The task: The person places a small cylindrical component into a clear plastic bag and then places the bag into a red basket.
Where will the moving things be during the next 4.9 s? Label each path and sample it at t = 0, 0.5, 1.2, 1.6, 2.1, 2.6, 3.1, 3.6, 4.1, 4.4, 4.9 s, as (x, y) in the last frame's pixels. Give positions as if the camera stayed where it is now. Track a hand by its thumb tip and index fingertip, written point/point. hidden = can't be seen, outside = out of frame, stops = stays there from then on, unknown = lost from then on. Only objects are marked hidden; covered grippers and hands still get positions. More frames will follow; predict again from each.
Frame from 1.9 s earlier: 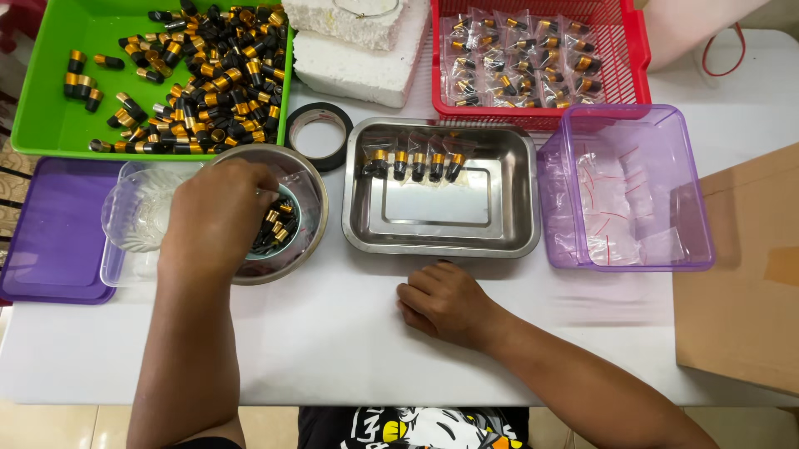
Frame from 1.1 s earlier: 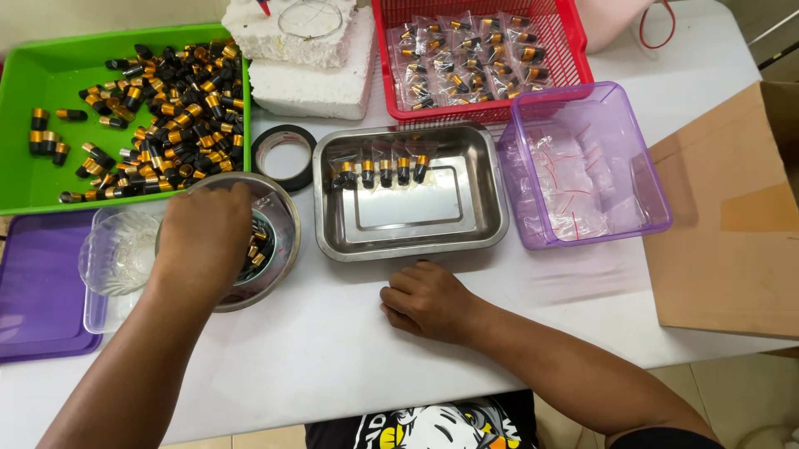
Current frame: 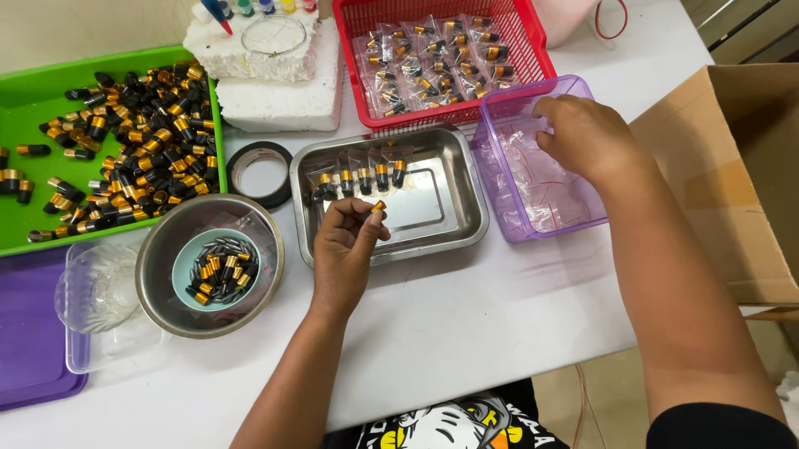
black and gold cylindrical component: (378, 208) (363, 215) (359, 202) (345, 209) (343, 218) (359, 255) (364, 237) (356, 232) (358, 230) (367, 236) (390, 188)
small clear zip bag: hidden hidden hidden hidden (544, 120) (402, 173) (371, 212) (369, 219) (363, 219) (360, 219) (354, 219)
left hand: (377, 215)/(372, 211) (345, 206)/(370, 224) (356, 210)/(362, 195) (356, 212)/(355, 203) (353, 214)/(363, 234) (409, 245)/(367, 251) (398, 235)/(369, 237) (388, 234)/(363, 236) (382, 238)/(369, 228) (384, 247)/(374, 234) (377, 224)/(336, 188)
right hand: (543, 136)/(541, 118) (523, 140)/(521, 122) (515, 149)/(513, 140) (538, 121)/(539, 123) (554, 108)/(551, 118) (411, 185)/(407, 141) (375, 220)/(362, 137) (372, 226)/(359, 180) (358, 232)/(349, 221) (366, 238)/(368, 230) (396, 195)/(403, 181)

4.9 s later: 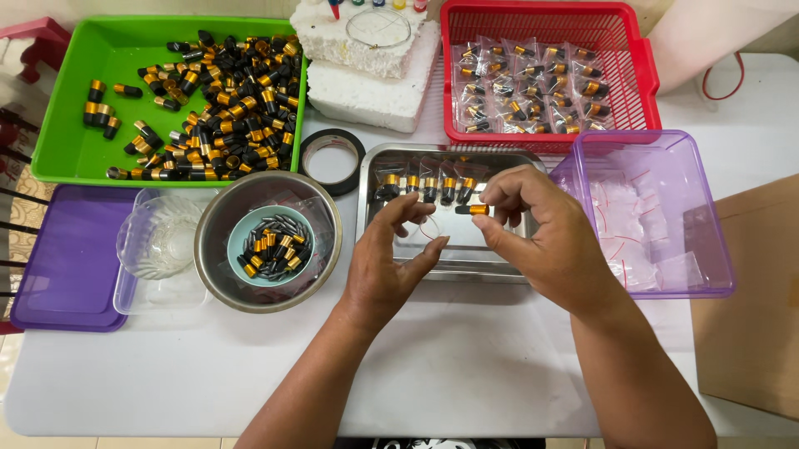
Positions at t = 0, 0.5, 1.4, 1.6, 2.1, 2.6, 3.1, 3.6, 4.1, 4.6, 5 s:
black and gold cylindrical component: (472, 210) (445, 234) (422, 252) (429, 252) (425, 240) (458, 200) (457, 189) (469, 185) (473, 150) stops
small clear zip bag: (422, 231) (430, 237) (421, 245) (426, 243) (431, 233) (465, 193) (468, 183) (478, 178) (484, 144) stops
left hand: (443, 240)/(414, 195) (450, 250)/(425, 202) (448, 252)/(429, 211) (451, 252)/(426, 210) (444, 247)/(429, 212) (477, 213)/(473, 173) (467, 202)/(463, 180) (478, 195)/(475, 186) (467, 166)/(467, 148) (463, 164)/(468, 151) (461, 162)/(459, 142)
right hand: (477, 218)/(487, 205) (451, 236)/(452, 226) (430, 247)/(427, 245) (432, 241)/(429, 245) (455, 230)/(444, 234) (483, 199)/(477, 201) (486, 187)/(478, 192) (485, 185)/(476, 176) (504, 153)/(490, 139) (507, 160)/(491, 143) (512, 159)/(495, 143)

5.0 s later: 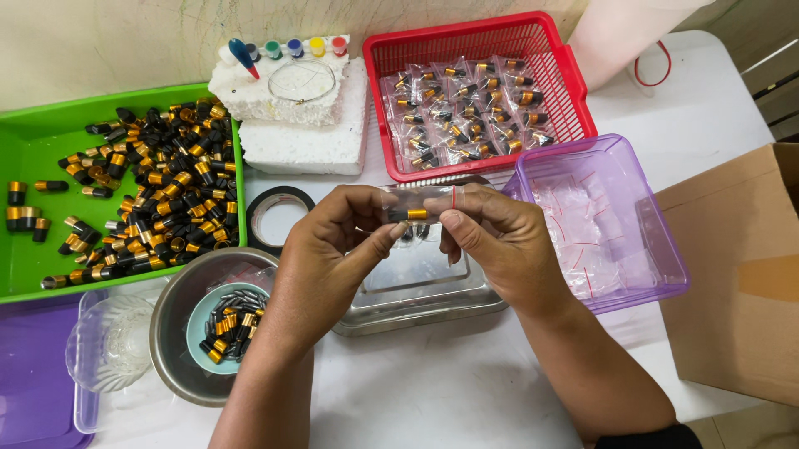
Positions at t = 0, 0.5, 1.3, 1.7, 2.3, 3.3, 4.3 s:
small clear zip bag: (421, 205) (413, 201) (419, 203) (416, 204) (415, 206) (406, 213) (406, 224)
left hand: (399, 228)/(393, 208) (395, 215)/(374, 207) (413, 220)/(399, 228) (414, 224)/(403, 229) (420, 226)/(421, 217) (417, 224)/(407, 215) (421, 227)/(418, 219)
right hand: (449, 217)/(430, 202) (439, 218)/(418, 206) (439, 221)/(423, 205) (438, 222)/(422, 205) (438, 223)/(422, 206) (439, 220)/(437, 209) (433, 223)/(429, 224)

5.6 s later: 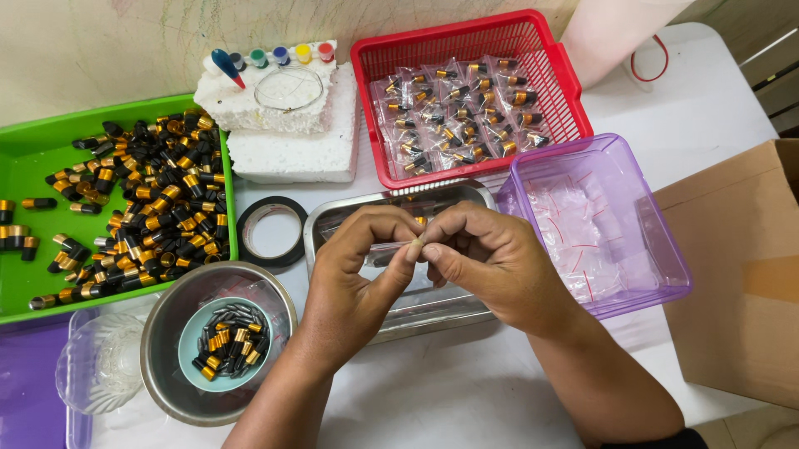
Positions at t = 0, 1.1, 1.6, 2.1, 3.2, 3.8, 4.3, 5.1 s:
small clear zip bag: (392, 251) (403, 259) (405, 268) (408, 271) (427, 277) (442, 263) (445, 282) (427, 285)
left hand: (417, 247)/(414, 244) (424, 255)/(420, 255) (430, 267)/(427, 269) (425, 267)/(419, 272) (412, 269)/(409, 271) (427, 271)/(417, 270) (425, 288)/(423, 283) (403, 278)/(402, 277)
right hand: (428, 253)/(427, 247) (435, 259)/(431, 262) (438, 270)/(437, 283) (437, 271)/(433, 270) (456, 272)/(456, 275) (437, 269)/(436, 266) (448, 286)/(446, 287) (459, 277)/(457, 275)

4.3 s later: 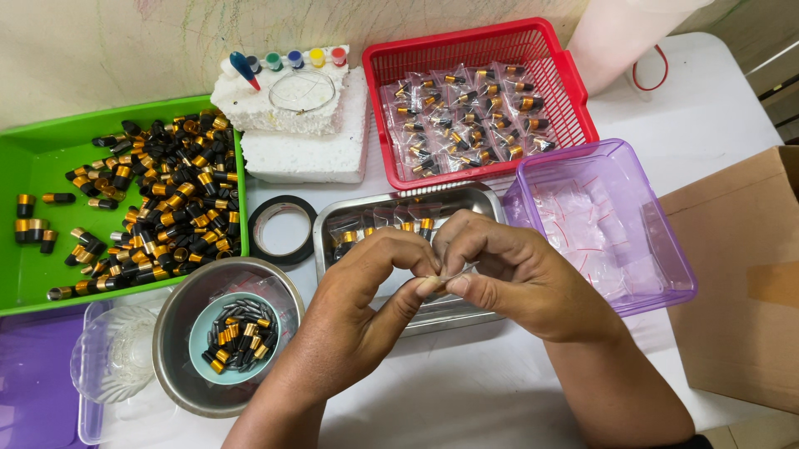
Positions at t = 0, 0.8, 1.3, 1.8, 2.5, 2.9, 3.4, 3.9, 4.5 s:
black and gold cylindrical component: hidden (429, 288) (445, 274) (420, 251) (456, 242) (613, 171) (605, 108) (553, 89) hidden
small clear zip bag: (452, 277) (434, 280) (438, 263) (419, 240) (462, 233) (640, 159) (630, 108) (558, 69) (474, 99)
left hand: (432, 282)/(430, 278) (411, 271)/(411, 272) (424, 274)/(419, 245) (417, 253)/(418, 241) (381, 249)/(380, 236) (306, 241)/(308, 235) (301, 263)/(308, 254) (309, 267)/(312, 259) (332, 257)/(333, 242)
right hand: (455, 281)/(453, 283) (465, 273)/(463, 272) (468, 249)/(468, 252) (493, 231)/(481, 201) (487, 233)/(480, 225) (666, 159)/(672, 159) (616, 115)/(627, 93) (546, 57)/(560, 46) (481, 95)/(478, 86)

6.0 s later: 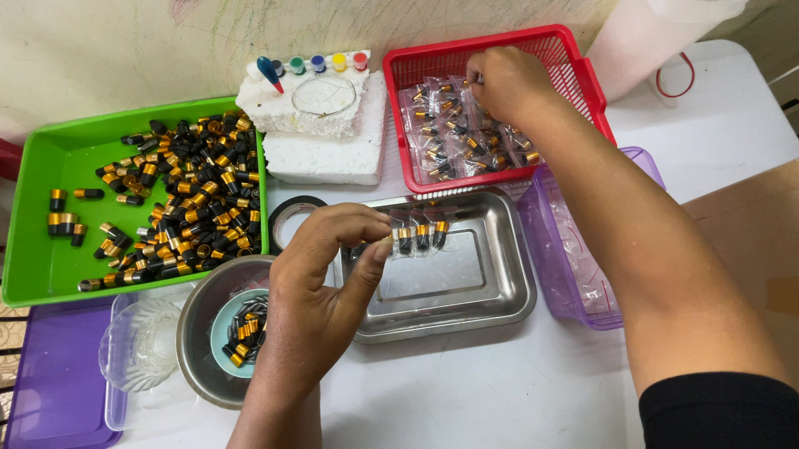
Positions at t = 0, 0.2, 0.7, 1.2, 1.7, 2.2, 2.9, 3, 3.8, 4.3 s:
translucent purple plastic container: (599, 241) (599, 241) (599, 241) (628, 261) (609, 238) (601, 237) stops
black and gold cylindrical component: hidden hidden hidden hidden hidden hidden hidden hidden (245, 318) (412, 275)
left hand: (383, 243)/(386, 235) (387, 247)/(391, 244) (422, 273)/(421, 262) (407, 253)/(407, 246) (406, 258)/(405, 251) (377, 270)/(374, 265) (221, 320)/(223, 315) (243, 316)/(245, 308) (245, 332)/(240, 319) (401, 274)/(400, 261)
right hand: (475, 86)/(475, 86) (470, 70)/(471, 78) (507, 61)/(507, 76) (552, 331)/(568, 286) (542, 298)/(550, 267) (415, 392)/(417, 385) (386, 405)/(390, 403) (386, 410)/(390, 403) (393, 395)/(400, 400) (399, 407)/(402, 400)

